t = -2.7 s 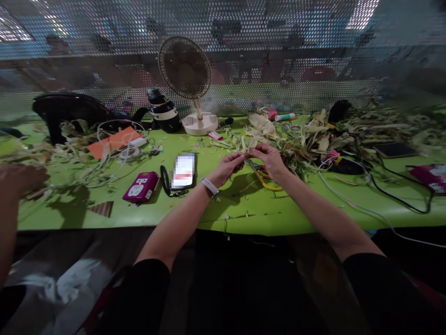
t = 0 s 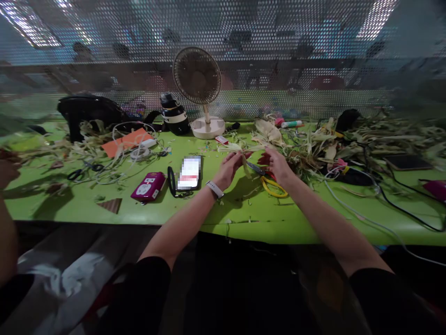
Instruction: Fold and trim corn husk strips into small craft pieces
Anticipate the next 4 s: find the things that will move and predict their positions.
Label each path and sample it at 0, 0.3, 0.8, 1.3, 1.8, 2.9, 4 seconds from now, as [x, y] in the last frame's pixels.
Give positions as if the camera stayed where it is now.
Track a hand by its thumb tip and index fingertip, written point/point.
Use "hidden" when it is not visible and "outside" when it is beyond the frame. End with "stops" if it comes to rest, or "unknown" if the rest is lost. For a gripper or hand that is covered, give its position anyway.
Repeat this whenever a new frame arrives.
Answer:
pale corn husk strip piece: [243, 156] [244, 159] [246, 160] [251, 161] [253, 163] [255, 166] [250, 156]
left hand: [244, 151]/[244, 154] [247, 153]/[245, 155] [246, 152]/[246, 156] [258, 163]/[254, 170] [256, 164]/[254, 168] [260, 166]/[257, 173] [249, 158]/[250, 154]
right hand: [261, 146]/[261, 156] [240, 168]/[246, 174] [249, 161]/[260, 171] [253, 155]/[254, 161] [255, 152]/[253, 160] [259, 147]/[260, 160] [251, 163]/[253, 162]

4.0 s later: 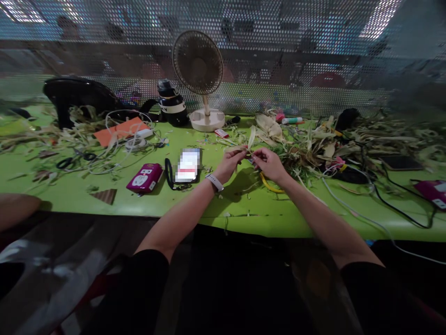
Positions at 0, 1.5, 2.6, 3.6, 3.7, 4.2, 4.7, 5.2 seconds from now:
pale corn husk strip piece: [249, 151] [255, 156] [254, 158] [243, 146] [242, 146] [241, 149] [247, 150] [250, 151]
left hand: [248, 152]/[249, 149] [257, 158]/[255, 159] [252, 158]/[252, 161] [245, 146]/[243, 145] [244, 144]/[242, 144] [244, 146]/[242, 146] [251, 152]/[249, 151] [254, 157]/[251, 152]
right hand: [250, 158]/[253, 157] [258, 144]/[262, 159] [259, 144]/[263, 150] [238, 168]/[242, 169] [241, 164]/[245, 166] [235, 169]/[238, 161] [252, 153]/[252, 156] [252, 152]/[258, 154]

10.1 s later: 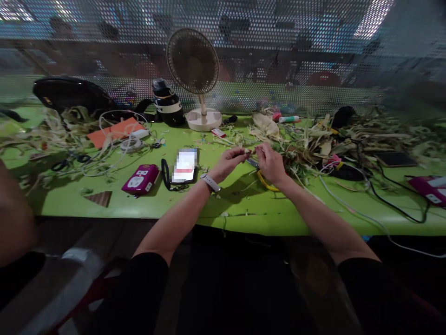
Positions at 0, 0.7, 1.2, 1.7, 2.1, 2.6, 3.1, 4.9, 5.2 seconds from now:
pale corn husk strip piece: [250, 152] [246, 151] [247, 151] [247, 151] [248, 154] [247, 155] [248, 154] [254, 169] [250, 159]
left hand: [252, 157]/[250, 157] [248, 154]/[241, 152] [249, 155]/[243, 154] [249, 155]/[242, 152] [251, 156]/[242, 152] [254, 160]/[244, 154] [253, 160]/[245, 151] [261, 173]/[257, 176] [254, 156]/[253, 161]
right hand: [255, 149]/[254, 152] [248, 151]/[255, 153] [255, 147]/[253, 146] [250, 150]/[252, 153] [249, 155]/[254, 150] [248, 155]/[251, 152] [247, 155]/[256, 150] [249, 151]/[254, 155] [258, 141]/[258, 157]

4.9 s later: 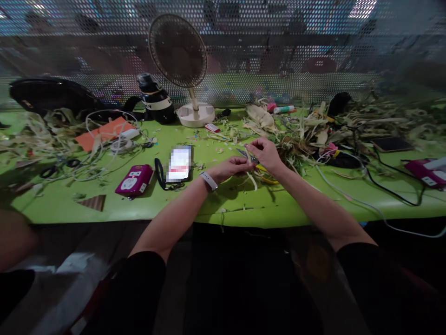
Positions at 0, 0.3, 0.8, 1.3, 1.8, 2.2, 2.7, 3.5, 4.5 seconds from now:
pale corn husk strip piece: [249, 163] [245, 153] [243, 150] [243, 149] [243, 147] [243, 145] [238, 146] [243, 152] [243, 151]
left hand: [257, 167]/[253, 170] [249, 150]/[249, 155] [246, 146]/[240, 153] [249, 148]/[241, 157] [246, 146]/[243, 153] [246, 145]/[244, 151] [243, 144]/[244, 145] [252, 158]/[253, 161] [248, 150]/[250, 154]
right hand: [244, 145]/[249, 149] [252, 134]/[253, 151] [246, 146]/[252, 150] [250, 137]/[257, 143] [243, 145]/[252, 154] [249, 136]/[256, 148] [236, 156]/[240, 161] [242, 153]/[244, 151] [255, 130]/[258, 146]

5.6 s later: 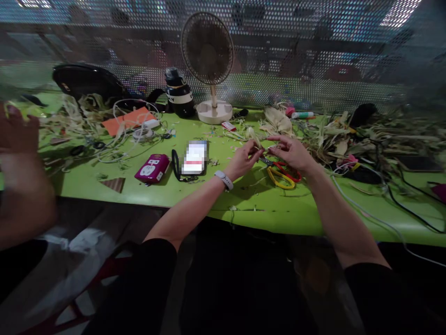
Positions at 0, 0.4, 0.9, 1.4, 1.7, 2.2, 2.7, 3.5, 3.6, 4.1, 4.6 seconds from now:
pale corn husk strip piece: [256, 142] [258, 143] [258, 148] [259, 141] [256, 140] [254, 142] [260, 143] [265, 155] [263, 152] stops
left hand: [267, 152]/[262, 151] [267, 149]/[260, 156] [268, 152]/[262, 160] [261, 144]/[261, 143] [257, 140]/[258, 140] [258, 141]/[255, 141] [266, 147]/[262, 147] [270, 158]/[270, 159] [270, 156]/[271, 154] [266, 150]/[262, 149] [265, 153]/[263, 153]

